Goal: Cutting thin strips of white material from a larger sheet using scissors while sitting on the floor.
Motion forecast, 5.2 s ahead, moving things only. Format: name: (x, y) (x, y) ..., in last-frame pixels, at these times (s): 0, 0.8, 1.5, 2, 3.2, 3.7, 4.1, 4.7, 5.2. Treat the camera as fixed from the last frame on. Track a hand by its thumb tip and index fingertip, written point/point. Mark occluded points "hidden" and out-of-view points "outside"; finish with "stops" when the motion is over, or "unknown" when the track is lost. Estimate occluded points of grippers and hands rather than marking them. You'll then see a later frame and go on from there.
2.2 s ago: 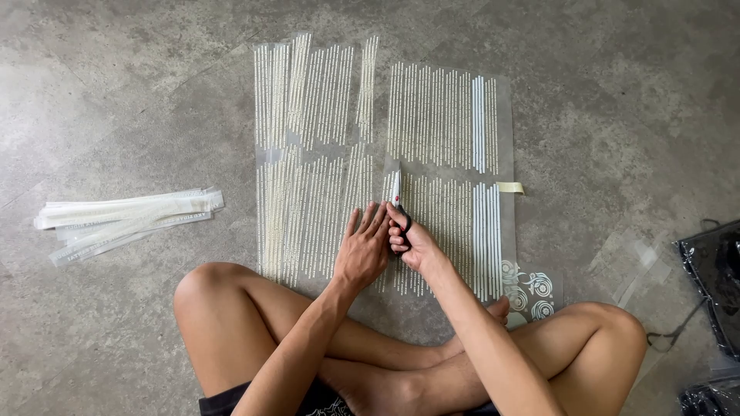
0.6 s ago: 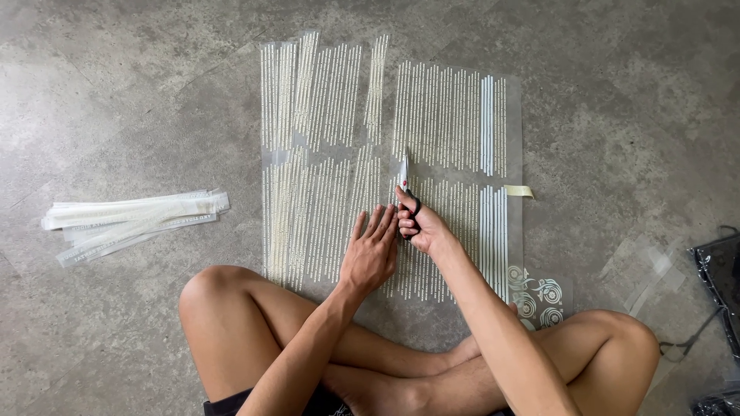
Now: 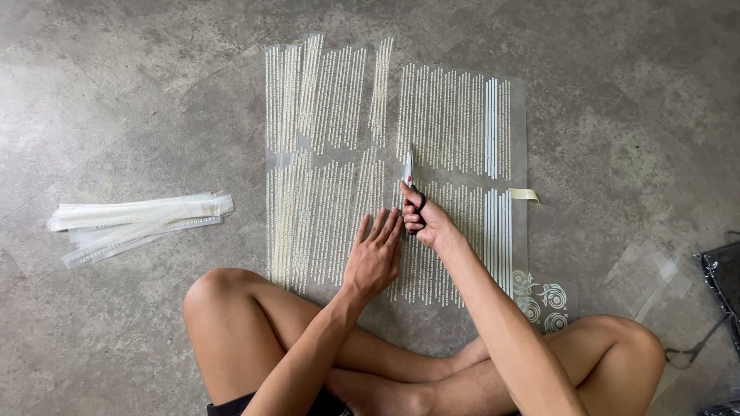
black-handled scissors: (410, 187) (412, 178) (412, 167) (414, 161) (413, 142) (415, 134) (414, 126) (414, 117) (413, 107)
left hand: (398, 243)/(400, 218) (399, 246)/(401, 220) (400, 247)/(402, 221) (400, 249)/(403, 223) (399, 250)/(402, 225) (400, 253)/(403, 225) (399, 253)/(403, 226) (401, 256)/(399, 226) (402, 259)/(400, 226)
right hand: (402, 179)/(405, 201) (404, 169)/(407, 190) (405, 160)/(408, 182) (405, 152)/(410, 173) (405, 134)/(411, 155) (406, 123)/(412, 146) (404, 117)/(410, 139) (408, 112)/(411, 125) (407, 103)/(411, 118)

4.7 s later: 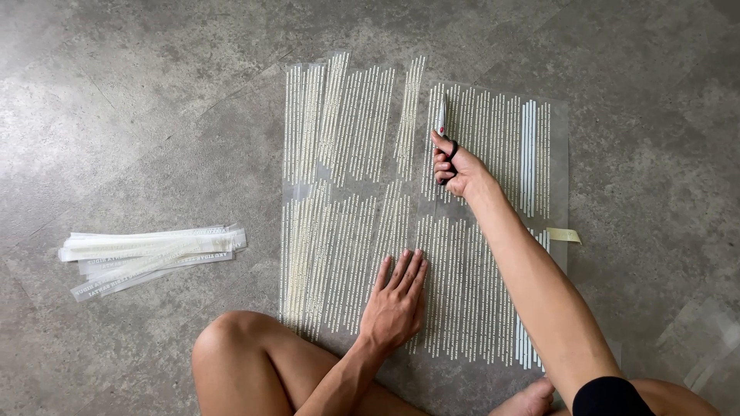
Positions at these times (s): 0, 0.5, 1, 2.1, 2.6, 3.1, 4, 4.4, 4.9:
black-handled scissors: (443, 138) (443, 127) (446, 117) (497, 298) (491, 371) (467, 386) (460, 341) (454, 331) (454, 331)
large clear sheet with white print: (497, 220) (497, 220) (497, 220) (497, 220) (497, 220) (515, 189) (515, 188) stops
thin strip with white print: hidden hidden hidden (421, 208) (422, 191) stops
left hand: (422, 295)/(422, 261) (423, 298)/(423, 261) (423, 296)/(423, 262) (426, 311)/(430, 278) (437, 306)/(435, 272) (448, 301)/(442, 265) (444, 294)/(443, 260) stops
right hand: (437, 133)/(439, 146) (436, 123)/(440, 138) (437, 113)/(442, 128) (484, 316)/(497, 320) (478, 365)/(471, 372) (463, 390)/(462, 414) (446, 346)/(448, 363) (436, 339)/(442, 355) (438, 338)/(444, 354)

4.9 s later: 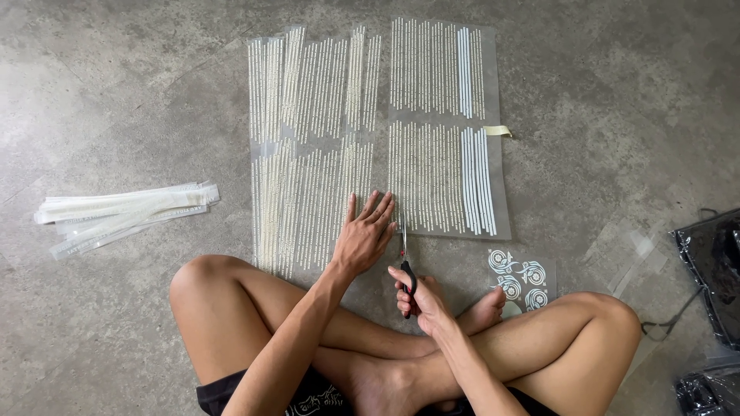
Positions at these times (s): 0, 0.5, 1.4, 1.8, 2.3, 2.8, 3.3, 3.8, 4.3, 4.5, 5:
black-handled scissors: (406, 263) (406, 263) (406, 253) (404, 251) (405, 246) (405, 238) (406, 228) (406, 218) (406, 206) (406, 203) (405, 194)
right hand: (391, 269)/(399, 287) (390, 269)/(398, 286) (392, 250)/(398, 273) (391, 251)/(398, 274) (391, 247)/(399, 268) (391, 241)/(398, 261) (393, 230)/(401, 251) (394, 217)/(402, 237) (395, 206)/(403, 226) (395, 204)/(403, 223) (393, 193)/(402, 213)

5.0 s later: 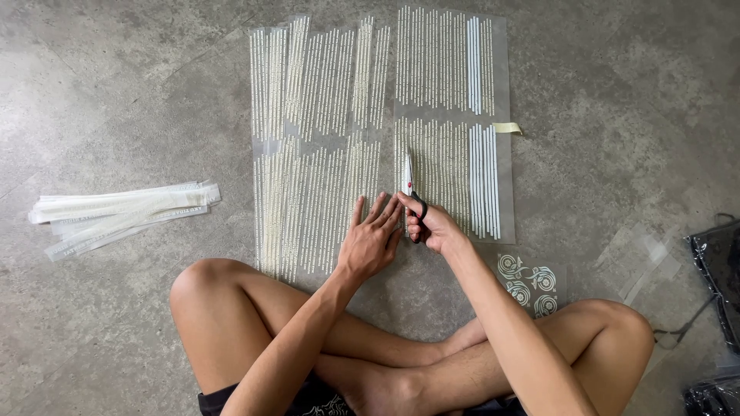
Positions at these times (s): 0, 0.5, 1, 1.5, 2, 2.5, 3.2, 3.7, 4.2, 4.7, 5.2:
black-handled scissors: (412, 193) (410, 183) (409, 173) (410, 162) (410, 157) (413, 201) (411, 207) (412, 202) (412, 194) (413, 182) (413, 171)
large clear sheet with white print: (453, 120) (452, 117) (458, 177) stops
left hand: (400, 231)/(401, 202) (400, 231)/(401, 203) (401, 231)/(401, 204) (400, 233)/(401, 205) (399, 235)/(400, 207) (391, 223)/(388, 190) (396, 238)/(401, 208) stops
right hand: (399, 193)/(408, 213) (396, 182)/(407, 201) (397, 170)/(405, 191) (399, 161)/(408, 182) (398, 155)/(408, 175) (397, 197)/(406, 217) (396, 208)/(406, 229) (398, 199)/(408, 219) (400, 191)/(409, 211) (398, 180)/(407, 200) (398, 168)/(407, 189)

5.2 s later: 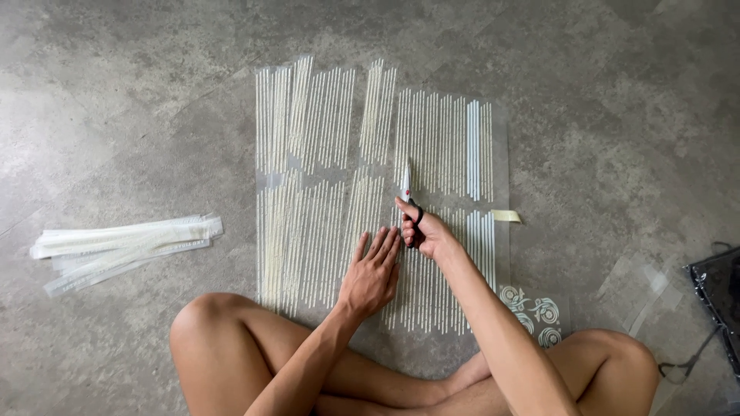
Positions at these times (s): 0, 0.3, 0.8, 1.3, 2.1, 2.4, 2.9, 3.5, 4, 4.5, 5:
black-handled scissors: (409, 200) (410, 193) (411, 188) (412, 179) (413, 164) (414, 160) (415, 150) (415, 139) (414, 126) (452, 145) (474, 286)
thin strip with white print: hidden hidden hidden hidden hidden hidden hidden hidden hidden (381, 184) (411, 217)
right hand: (395, 197)/(404, 217) (396, 191)/(406, 210) (397, 185)/(408, 204) (399, 176)/(410, 195) (404, 164)/(411, 177) (403, 159)/(412, 172) (404, 149)/(412, 162) (405, 138)/(414, 152) (405, 122)/(414, 136) (439, 153)/(442, 174) (461, 300)/(467, 290)

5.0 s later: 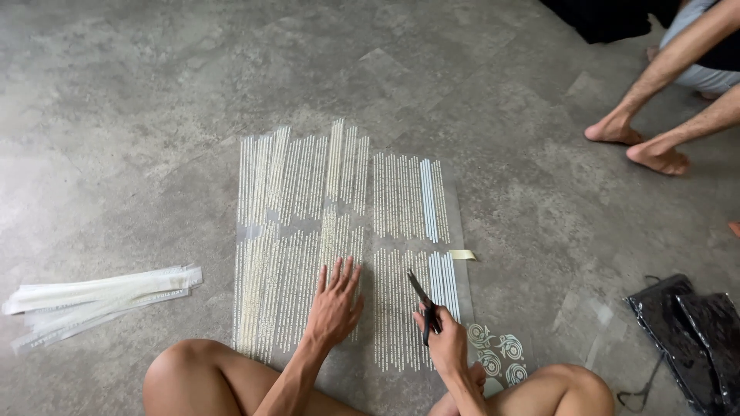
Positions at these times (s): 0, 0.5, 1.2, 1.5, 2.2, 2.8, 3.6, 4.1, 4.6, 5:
black-handled scissors: (427, 305) (414, 271) (401, 372) (390, 356) (387, 335) (386, 325) (387, 316) (388, 310) (388, 308) (388, 302)
large clear sheet with white print: (417, 251) (423, 225) (413, 201) stops
left hand: (363, 296)/(357, 264) (388, 329)/(384, 294) (382, 301)/(377, 269) (377, 291)/(377, 268) (376, 288)/(378, 262) (378, 291)/(379, 262) stops
right hand: (416, 318)/(421, 309) (397, 284)/(404, 280) (397, 371)/(399, 396) (381, 362)/(385, 379) (374, 339)/(380, 357) (371, 325)/(379, 345) (372, 317)/(381, 337) (375, 311)/(382, 334) (375, 308)/(382, 331) (376, 300)/(383, 324)

